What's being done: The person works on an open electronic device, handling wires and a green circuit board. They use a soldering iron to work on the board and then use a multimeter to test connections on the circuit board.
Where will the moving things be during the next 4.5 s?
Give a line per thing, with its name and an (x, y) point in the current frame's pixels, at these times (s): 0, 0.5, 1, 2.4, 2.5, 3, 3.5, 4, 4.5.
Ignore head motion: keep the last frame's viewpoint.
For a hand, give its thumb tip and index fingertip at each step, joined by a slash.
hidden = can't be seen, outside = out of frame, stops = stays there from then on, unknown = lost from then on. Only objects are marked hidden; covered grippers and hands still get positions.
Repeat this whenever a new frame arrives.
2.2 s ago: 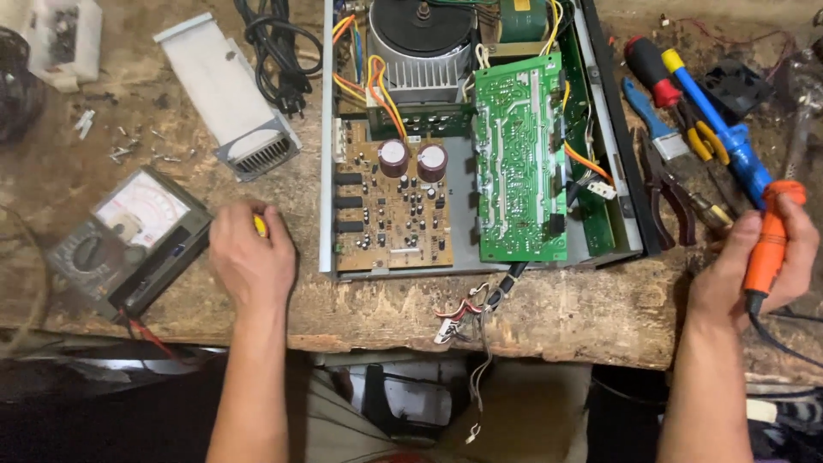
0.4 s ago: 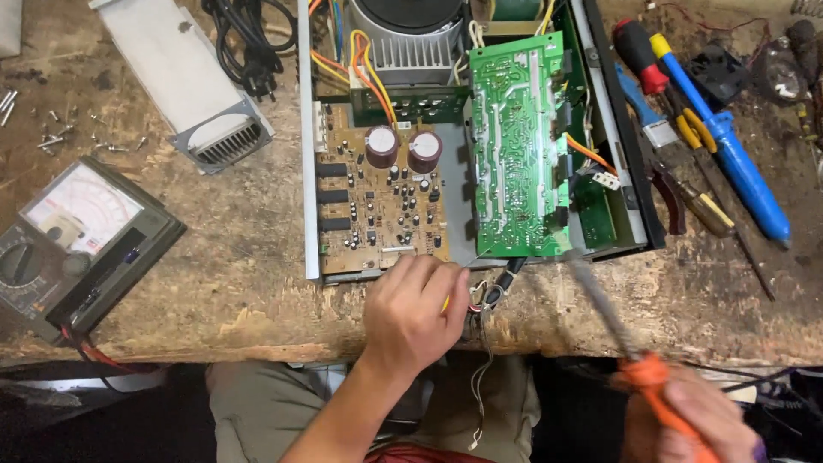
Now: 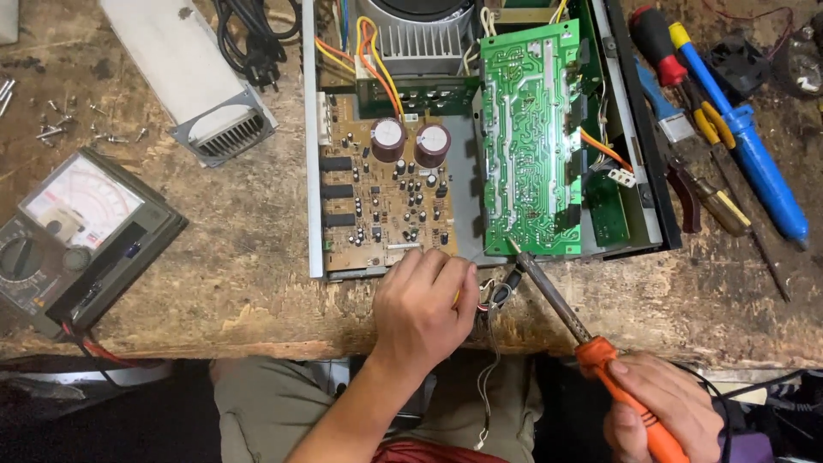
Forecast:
right hand: (625, 402)/(617, 367) (617, 392)/(609, 365) (614, 396)/(608, 367) (611, 399)/(604, 369) (607, 398)/(600, 368) (607, 399)/(602, 370) (605, 397)/(598, 370) (604, 394)/(597, 369) (625, 402)/(618, 371)

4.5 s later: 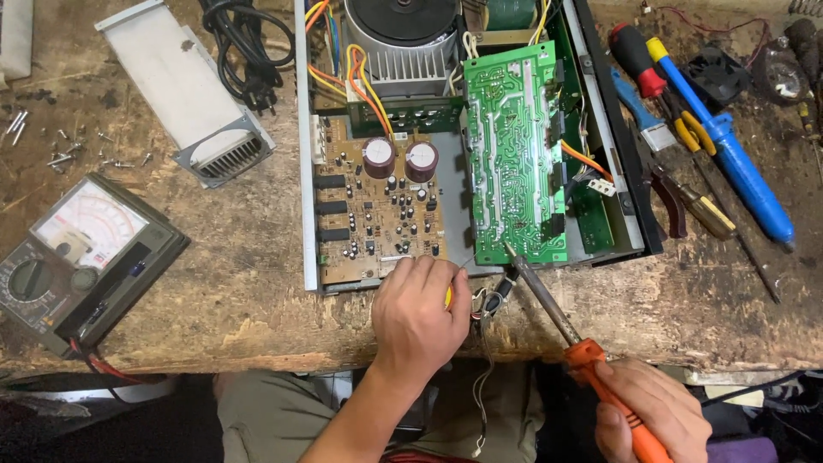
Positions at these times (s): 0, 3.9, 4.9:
orange-handled soldering iron: (588, 361) outside outside
yellow and orange solder spool: (449, 297) (239, 270) (239, 270)
red multimeter probe: hidden (204, 400) (394, 327)
left hand: (461, 271)/(453, 277) (193, 391)/(237, 385) (424, 323)/(463, 243)
right hand: (610, 403)/(604, 373) outside/(448, 408) (580, 331)/(591, 296)

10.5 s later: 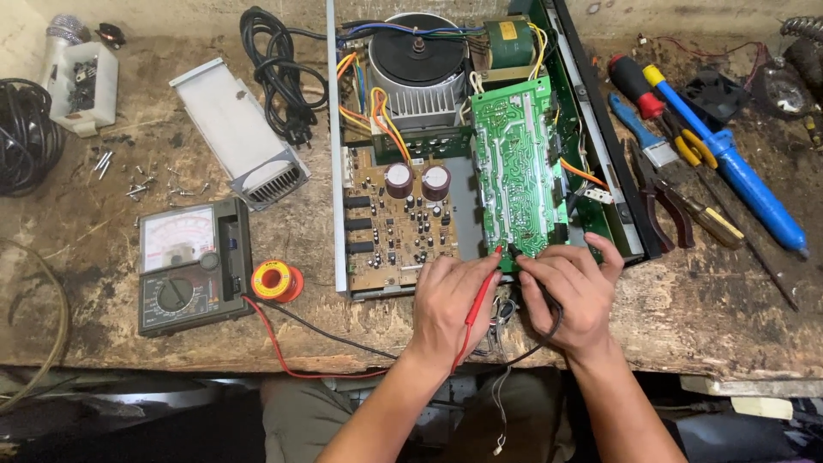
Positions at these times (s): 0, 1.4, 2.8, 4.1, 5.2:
right hand: (523, 270)/(518, 264) (522, 267)/(517, 264) (519, 271)/(518, 260) (511, 260)/(506, 251) (514, 256)/(509, 252)

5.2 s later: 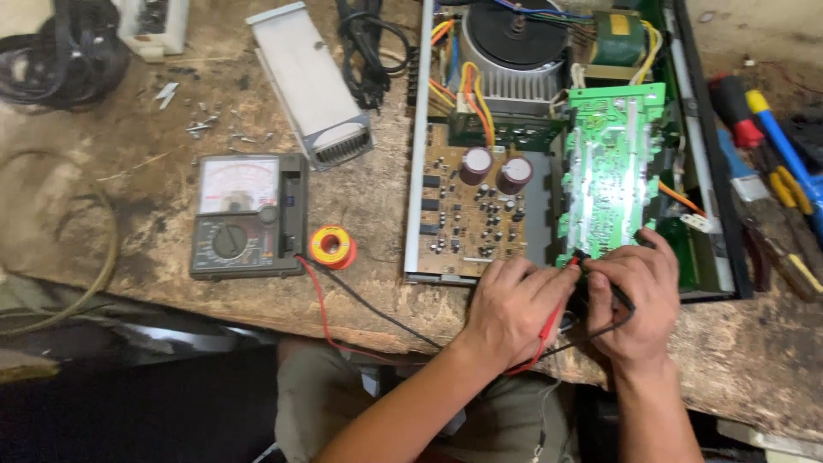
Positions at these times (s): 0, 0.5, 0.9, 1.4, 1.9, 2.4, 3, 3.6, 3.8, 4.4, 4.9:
black multimeter probe: (606, 282) (606, 281) (609, 283) (615, 283) (614, 286) (611, 286) (612, 283) (603, 268) (601, 263) (604, 267) (605, 273)
right hand: (599, 271)/(589, 266) (599, 271)/(592, 267) (598, 273)/(588, 264) (603, 273)/(594, 263) (605, 276)/(593, 267) (602, 274)/(592, 265) (600, 272)/(592, 262) (588, 259)/(591, 247) (585, 255)/(590, 242) (591, 255)/(590, 246) (593, 261)/(593, 251)

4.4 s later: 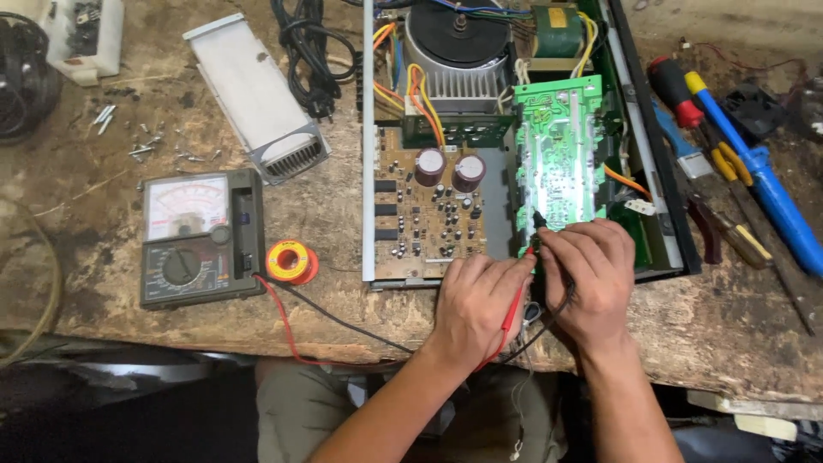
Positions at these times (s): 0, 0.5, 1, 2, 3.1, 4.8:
black multimeter probe: (553, 252) (555, 257) (557, 254) (553, 249) (606, 303) hidden
left hand: (525, 278)/(533, 263) (522, 292)/(535, 267) (526, 286)/(533, 272) (520, 276)/(531, 260) (534, 277)/(540, 261) (553, 289)/(554, 275)
right hand: (540, 241)/(539, 232) (542, 246)/(542, 237) (546, 247)/(544, 235) (544, 244)/(541, 234) (592, 277)/(587, 265) (570, 373)/(559, 393)

